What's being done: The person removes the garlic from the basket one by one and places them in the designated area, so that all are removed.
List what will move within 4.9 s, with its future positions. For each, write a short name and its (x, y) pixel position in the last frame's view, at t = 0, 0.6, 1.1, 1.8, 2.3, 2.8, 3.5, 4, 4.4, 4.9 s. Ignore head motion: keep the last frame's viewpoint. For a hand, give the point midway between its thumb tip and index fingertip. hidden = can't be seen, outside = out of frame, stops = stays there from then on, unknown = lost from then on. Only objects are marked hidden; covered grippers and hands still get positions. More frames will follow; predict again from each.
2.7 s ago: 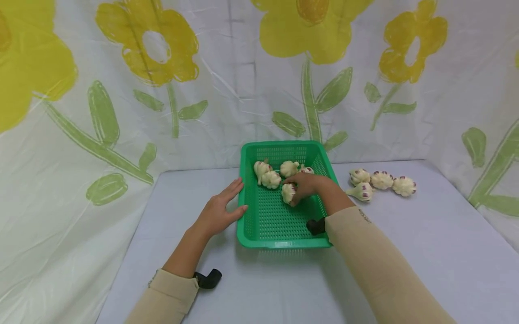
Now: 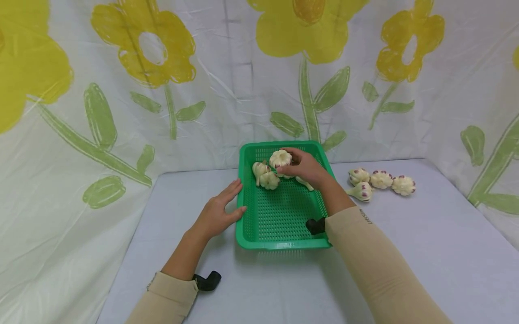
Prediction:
white garlic bulb with purple streaks: (281, 160) (285, 152) (291, 141) (379, 141) (400, 166) (395, 180) (390, 188) (389, 192) (386, 193) (384, 193)
right hand: (276, 158) (281, 149) (288, 139) (374, 139) (396, 163) (392, 176) (387, 183) (386, 188) stops

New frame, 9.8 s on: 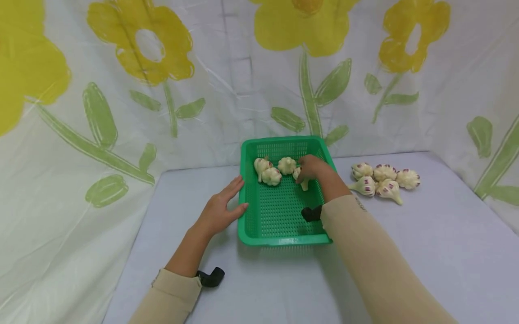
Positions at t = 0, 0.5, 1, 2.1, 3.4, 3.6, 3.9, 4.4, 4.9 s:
white garlic bulb with purple streaks: (301, 176) (299, 181) (299, 182) (298, 182) (286, 163) (286, 156) (287, 147) (292, 130) (321, 118)
right hand: (294, 171) (289, 174) (292, 174) (293, 179) (280, 162) (280, 155) (281, 145) (287, 128) (318, 116)

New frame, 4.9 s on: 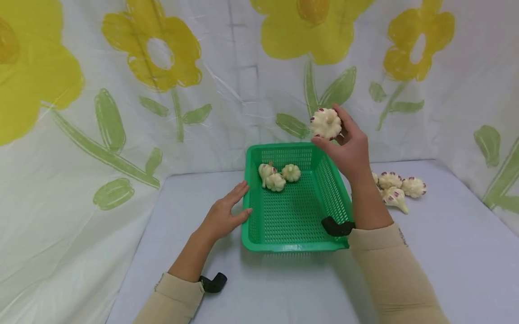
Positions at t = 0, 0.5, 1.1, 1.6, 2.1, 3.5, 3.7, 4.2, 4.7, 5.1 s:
white garlic bulb with purple streaks: (326, 124) (396, 144) (433, 158) (432, 177) (425, 194) hidden hidden (420, 198) (420, 199) (421, 202)
right hand: (323, 122) (390, 142) (427, 156) (428, 171) (423, 188) unknown

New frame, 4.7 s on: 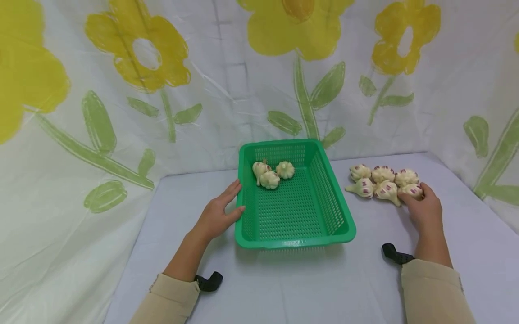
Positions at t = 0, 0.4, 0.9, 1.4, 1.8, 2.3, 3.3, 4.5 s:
white garlic bulb with purple streaks: (411, 192) (412, 195) (413, 197) (413, 199) (405, 200) stops
right hand: (411, 186) (411, 188) (413, 190) (416, 189) (409, 167) (334, 169) (253, 149) (261, 182)

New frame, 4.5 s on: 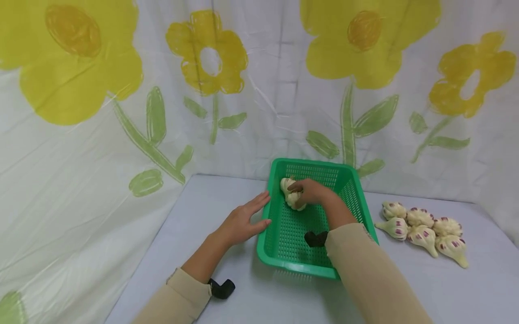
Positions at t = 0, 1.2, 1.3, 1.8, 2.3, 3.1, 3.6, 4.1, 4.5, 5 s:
white garlic bulb: (296, 201) (291, 204) (292, 203) (290, 204) (290, 203) (293, 193) (292, 181) (294, 171) (299, 163) (316, 159)
right hand: (288, 197) (290, 203) (289, 203) (286, 203) (286, 204) (288, 192) (286, 180) (288, 168) (294, 160) (311, 156)

